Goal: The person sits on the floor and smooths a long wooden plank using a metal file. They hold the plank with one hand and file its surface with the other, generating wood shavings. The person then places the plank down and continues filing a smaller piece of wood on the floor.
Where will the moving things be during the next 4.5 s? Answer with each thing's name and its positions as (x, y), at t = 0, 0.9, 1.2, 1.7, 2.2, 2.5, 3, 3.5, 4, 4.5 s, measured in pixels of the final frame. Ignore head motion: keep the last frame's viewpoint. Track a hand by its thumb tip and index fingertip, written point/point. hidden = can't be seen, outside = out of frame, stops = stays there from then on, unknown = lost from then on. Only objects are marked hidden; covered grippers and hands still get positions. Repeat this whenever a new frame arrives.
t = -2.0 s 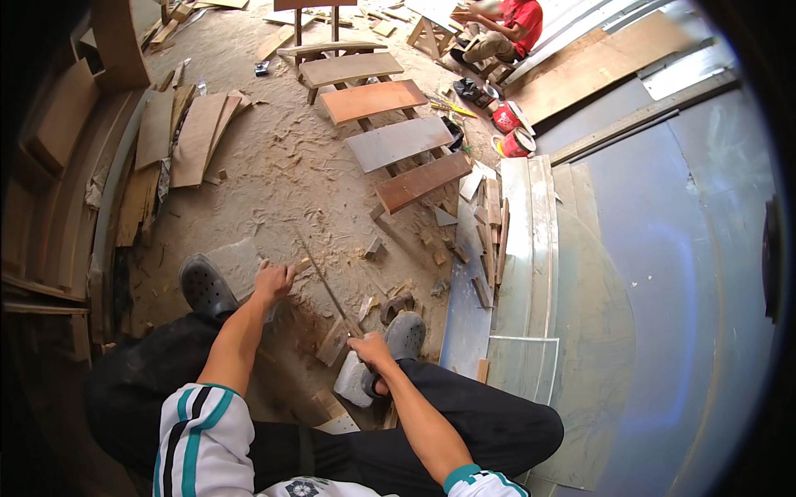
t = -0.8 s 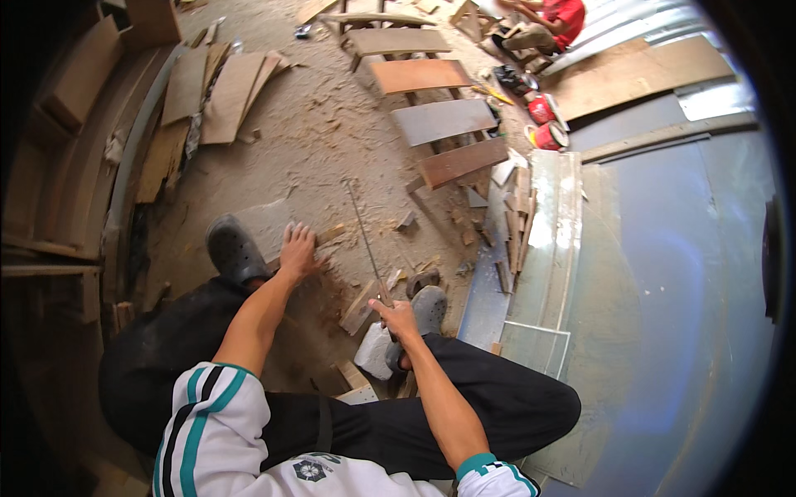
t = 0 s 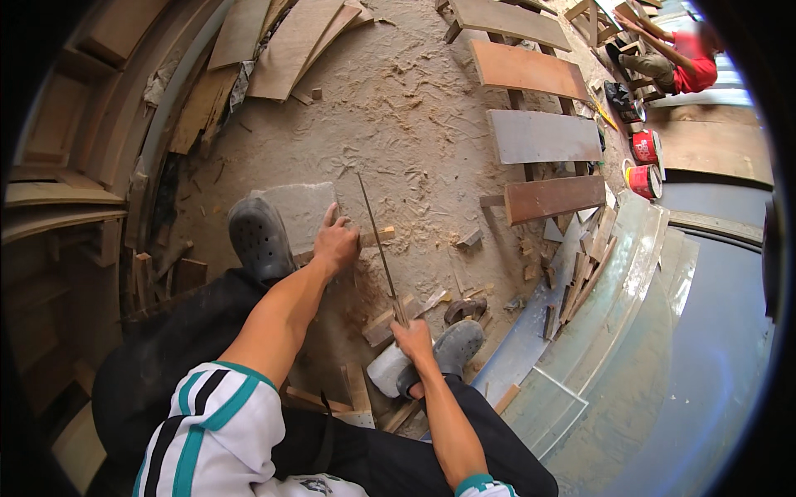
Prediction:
hand saw with wooden handle: (386, 267) (387, 286) (396, 296) (383, 247) (382, 247) (403, 266) (450, 310) (434, 318) (430, 316) (423, 303)
long narrow wooden strip: (366, 240) (364, 242) (368, 236) (369, 235) (367, 237) (372, 228) (375, 223) (384, 232) (356, 227) (354, 227)
left hand: (356, 240)/(353, 238) (354, 242)/(352, 239) (358, 241)/(355, 238) (358, 241)/(354, 237) (359, 243)/(355, 239) (373, 240)/(367, 227) (378, 223)/(375, 217) (372, 259)/(385, 222) (336, 240)/(340, 230) (331, 236)/(338, 228)
right hand: (393, 324)/(399, 334) (392, 335)/(399, 342) (394, 331)/(402, 345) (401, 297)/(404, 321) (395, 290)/(399, 316) (422, 311)/(421, 341) (470, 370)/(472, 397) (442, 371)/(430, 391) (431, 369)/(429, 383) (427, 354)/(424, 373)

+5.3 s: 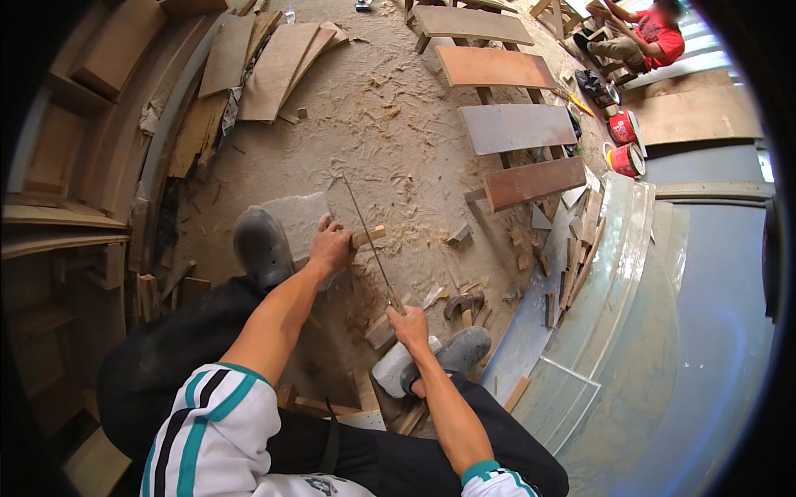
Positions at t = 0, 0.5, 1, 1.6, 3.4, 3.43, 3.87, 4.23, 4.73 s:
hand saw with wooden handle: (378, 258) (375, 249) (385, 275) (380, 257) (366, 239) (367, 244) (374, 253) (373, 241) (383, 268)
right hand: (389, 308)/(397, 319) (387, 301)/(396, 312) (398, 323)/(407, 329) (394, 304)/(402, 312) (386, 283)/(391, 303) (384, 281)/(389, 301) (391, 298)/(397, 320) (391, 285)/(398, 307) (402, 313)/(407, 339)

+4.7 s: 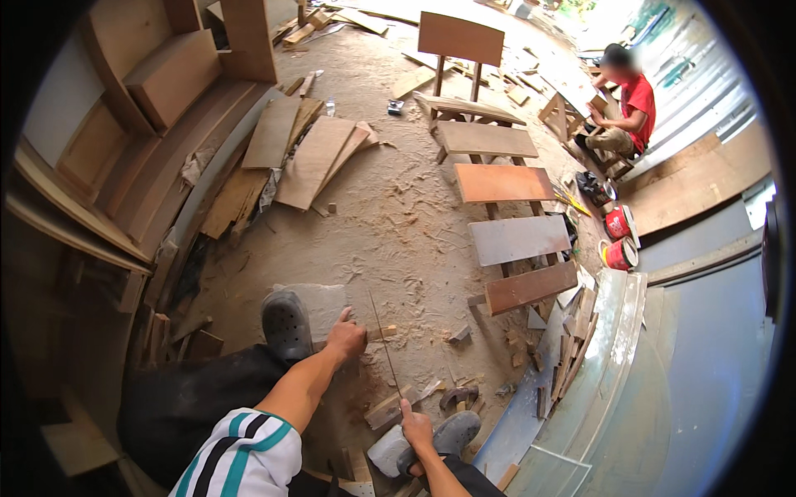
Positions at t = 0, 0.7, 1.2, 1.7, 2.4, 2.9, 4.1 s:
hand saw with wooden handle: (389, 360) (384, 345) (386, 358) (387, 359) (386, 356) (390, 366) (388, 368)
right hand: (403, 401)/(405, 425) (396, 380)/(398, 402) (396, 393)/(398, 414) (398, 398)/(400, 419) (400, 397)/(402, 419) (405, 407)/(408, 430) (398, 404)/(401, 425)

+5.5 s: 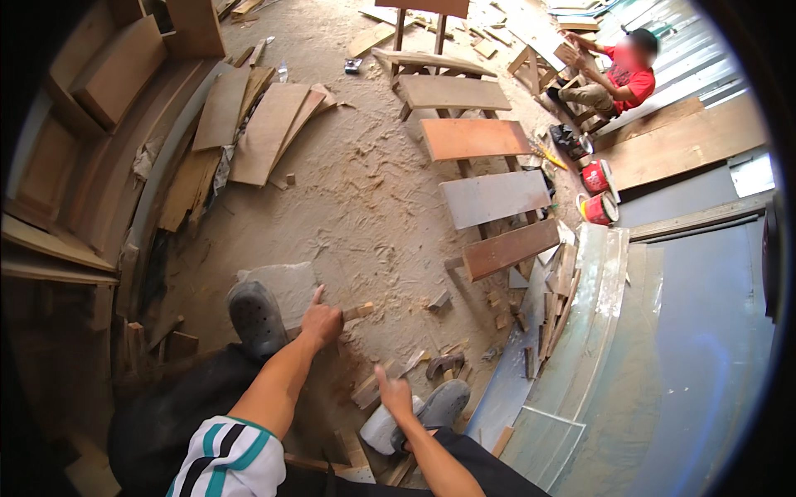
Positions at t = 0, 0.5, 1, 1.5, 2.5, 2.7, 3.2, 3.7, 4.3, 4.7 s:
hand saw with wooden handle: (363, 329) (358, 314) (359, 318) (371, 351) (354, 317) (361, 339) (351, 314) (362, 348) (350, 310) (352, 309)
right hand: (375, 371)/(384, 388) (372, 353)/(380, 378) (375, 357)/(381, 379) (385, 388)/(393, 404) (368, 355)/(375, 378) (382, 379)/(388, 401) (368, 348)/(378, 372) (382, 382)/(390, 405) (367, 350)/(377, 376) (368, 346)/(379, 369)

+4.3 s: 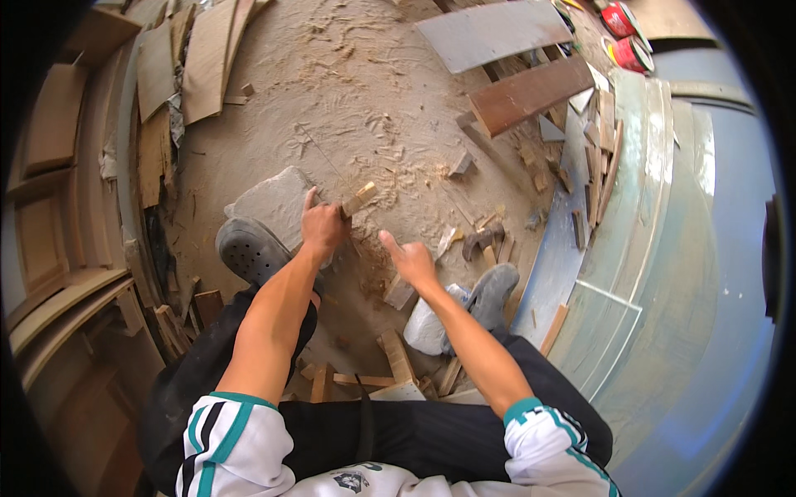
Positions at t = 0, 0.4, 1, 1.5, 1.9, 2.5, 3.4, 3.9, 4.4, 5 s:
hand saw with wooden handle: (357, 203) (360, 201) (376, 224) (395, 237) (409, 256) (461, 304) (425, 259) (397, 256) (399, 262) (382, 230)
long narrow wooden strip: (350, 207) (354, 205) (353, 205) (349, 201) (350, 190) (339, 189) (338, 194) (348, 191) (351, 194) (360, 195)
left hand: (349, 219)/(340, 219) (350, 220)/(343, 219) (346, 216)/(339, 216) (344, 213)/(337, 213) (345, 211)/(332, 182) (322, 214)/(322, 206) (320, 216)/(322, 203) (349, 212)/(334, 196) (356, 208)/(341, 206) (354, 208)/(345, 212)
right hand: (387, 244)/(407, 270) (387, 239)/(407, 261) (405, 266)/(421, 289) (426, 278)/(444, 305) (427, 266)/(436, 294) (489, 317)/(480, 325) (430, 302)/(434, 298) (410, 302)/(420, 300) (414, 315)/(431, 314) (411, 280)/(415, 291)

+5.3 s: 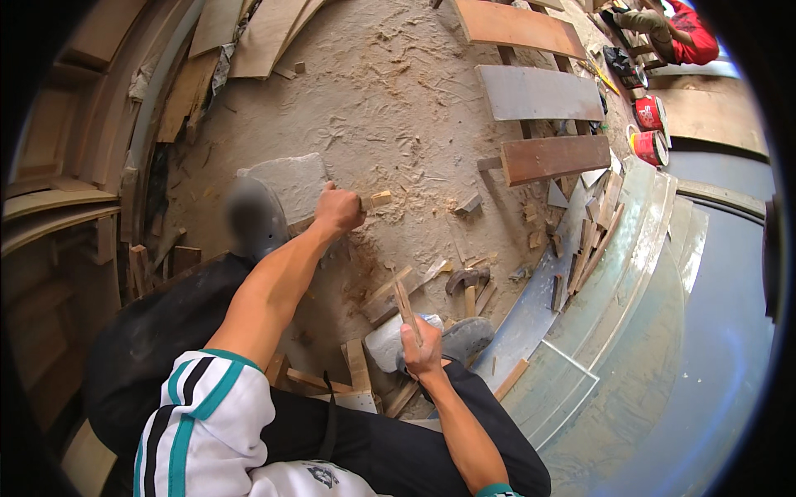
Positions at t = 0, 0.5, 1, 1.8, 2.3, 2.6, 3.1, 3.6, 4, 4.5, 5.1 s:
hand saw with wooden handle: (392, 267) (390, 259) (385, 258) (391, 263) (380, 220) (382, 224) (385, 243) (390, 250) (379, 209) (395, 268) (386, 234)
right hand: (405, 324)/(407, 329) (401, 304)/(404, 310) (399, 320)/(398, 322) (404, 311)/(410, 332) (392, 273)/(395, 287) (393, 270)/(396, 286) (395, 289)/(399, 308) (402, 292)/(407, 311) (392, 265)/(397, 287) (402, 302)/(408, 317) (397, 281)/(401, 299)

